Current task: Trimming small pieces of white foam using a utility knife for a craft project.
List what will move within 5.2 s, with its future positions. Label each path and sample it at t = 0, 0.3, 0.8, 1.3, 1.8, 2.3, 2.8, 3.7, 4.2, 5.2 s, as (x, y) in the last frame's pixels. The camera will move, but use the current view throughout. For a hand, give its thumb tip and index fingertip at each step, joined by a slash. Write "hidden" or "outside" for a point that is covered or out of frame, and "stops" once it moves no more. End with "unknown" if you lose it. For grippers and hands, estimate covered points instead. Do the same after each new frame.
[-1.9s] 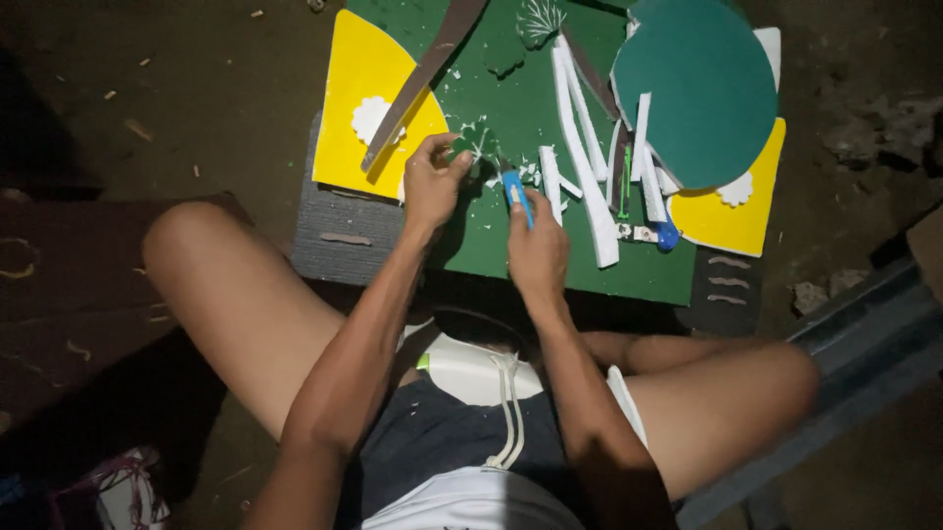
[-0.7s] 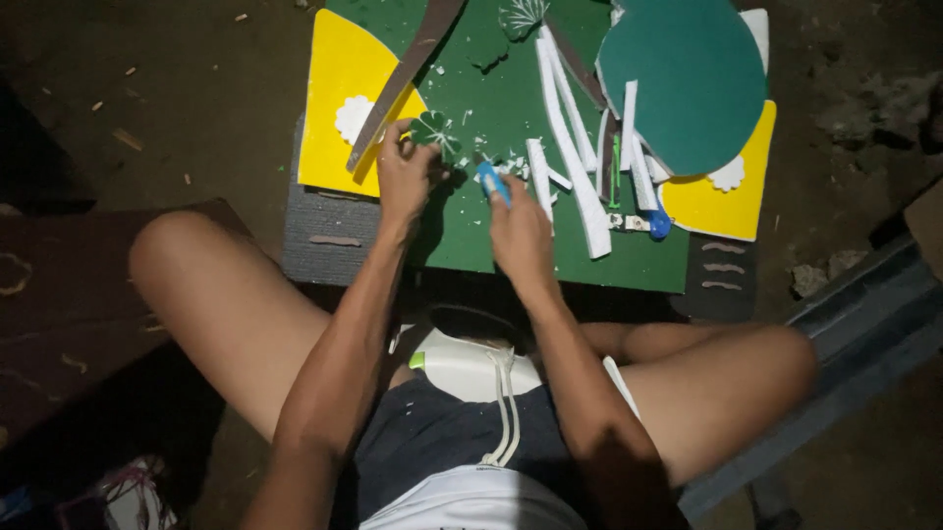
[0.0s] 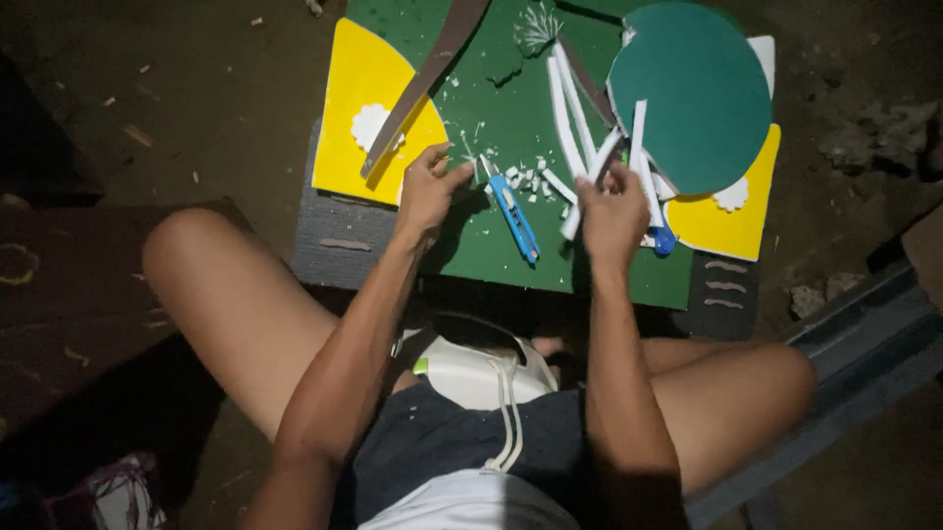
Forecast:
green foam flower cutout: (467, 158) (472, 157) (472, 157) (487, 159) (489, 139) (504, 127) (513, 123) (517, 135) (517, 139) (504, 138)
short brown and white foam strip: (592, 180) (547, 171) (547, 178) (545, 186) (543, 189) (527, 196) (534, 201) (536, 209) (529, 216) (516, 219)
left hand: (465, 168)/(454, 147) (480, 169)/(468, 145) (479, 172)/(468, 146) (487, 175)/(479, 145) (496, 161)/(491, 133) (514, 124)/(513, 121) (508, 123)/(518, 109) (483, 147)/(526, 111) (491, 147)/(514, 117) (489, 154)/(509, 113)
right hand: (575, 184)/(610, 170) (558, 159)/(570, 165) (558, 169)/(569, 179) (553, 174)/(580, 194) (556, 174)/(563, 190) (523, 181)/(527, 161) (522, 181)/(525, 160) (520, 190)/(525, 168) (518, 188)/(524, 174) (511, 188)/(518, 178)

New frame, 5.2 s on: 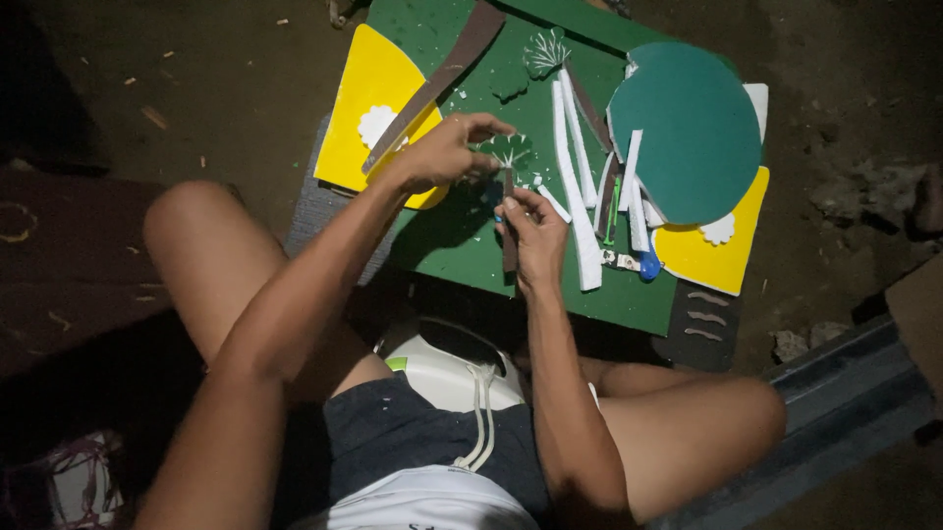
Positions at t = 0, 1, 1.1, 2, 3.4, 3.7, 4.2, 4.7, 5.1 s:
blue utility knife: (498, 218) (533, 216) (536, 196) (482, 184) (489, 180) (484, 182) (483, 180) (541, 167) (533, 164)
green foam flower cutout: (507, 153) (480, 157) (480, 158) (475, 158) (475, 169) (481, 169) (480, 169) (478, 175) (491, 181)
short brown and white foam strip: (510, 221) (541, 198) stops
left hand: (491, 167)/(513, 131) (475, 165)/(470, 146) (473, 165)/(469, 147) (468, 169)/(468, 151) (472, 176)/(466, 160) (472, 177)/(468, 160) (472, 178)/(468, 160) (481, 169)/(470, 153) (489, 172)/(480, 150)
right hand: (509, 202)/(517, 194) (547, 232)/(547, 246) (560, 214)/(560, 222) (496, 201)/(500, 194) (501, 206)/(507, 182) (498, 213)/(500, 183) (493, 213)/(498, 189) (544, 189)/(549, 184) (517, 181)/(534, 180)

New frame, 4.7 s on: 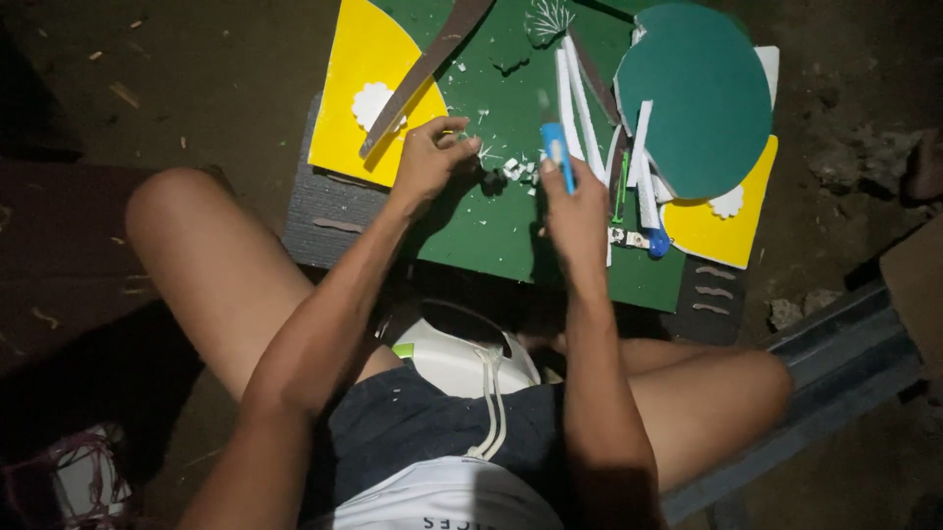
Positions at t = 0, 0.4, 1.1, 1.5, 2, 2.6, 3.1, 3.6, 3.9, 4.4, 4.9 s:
blue utility knife: (556, 149) (543, 144) (511, 164) (502, 173) (506, 164) (505, 175) (502, 171) stops
right hand: (550, 166)/(554, 160) (519, 157)/(536, 155) (528, 178)/(521, 169) (521, 176)/(512, 170) (521, 175)/(516, 168) (523, 173)/(514, 172) (521, 169)/(509, 173) (518, 169)/(511, 168) stops

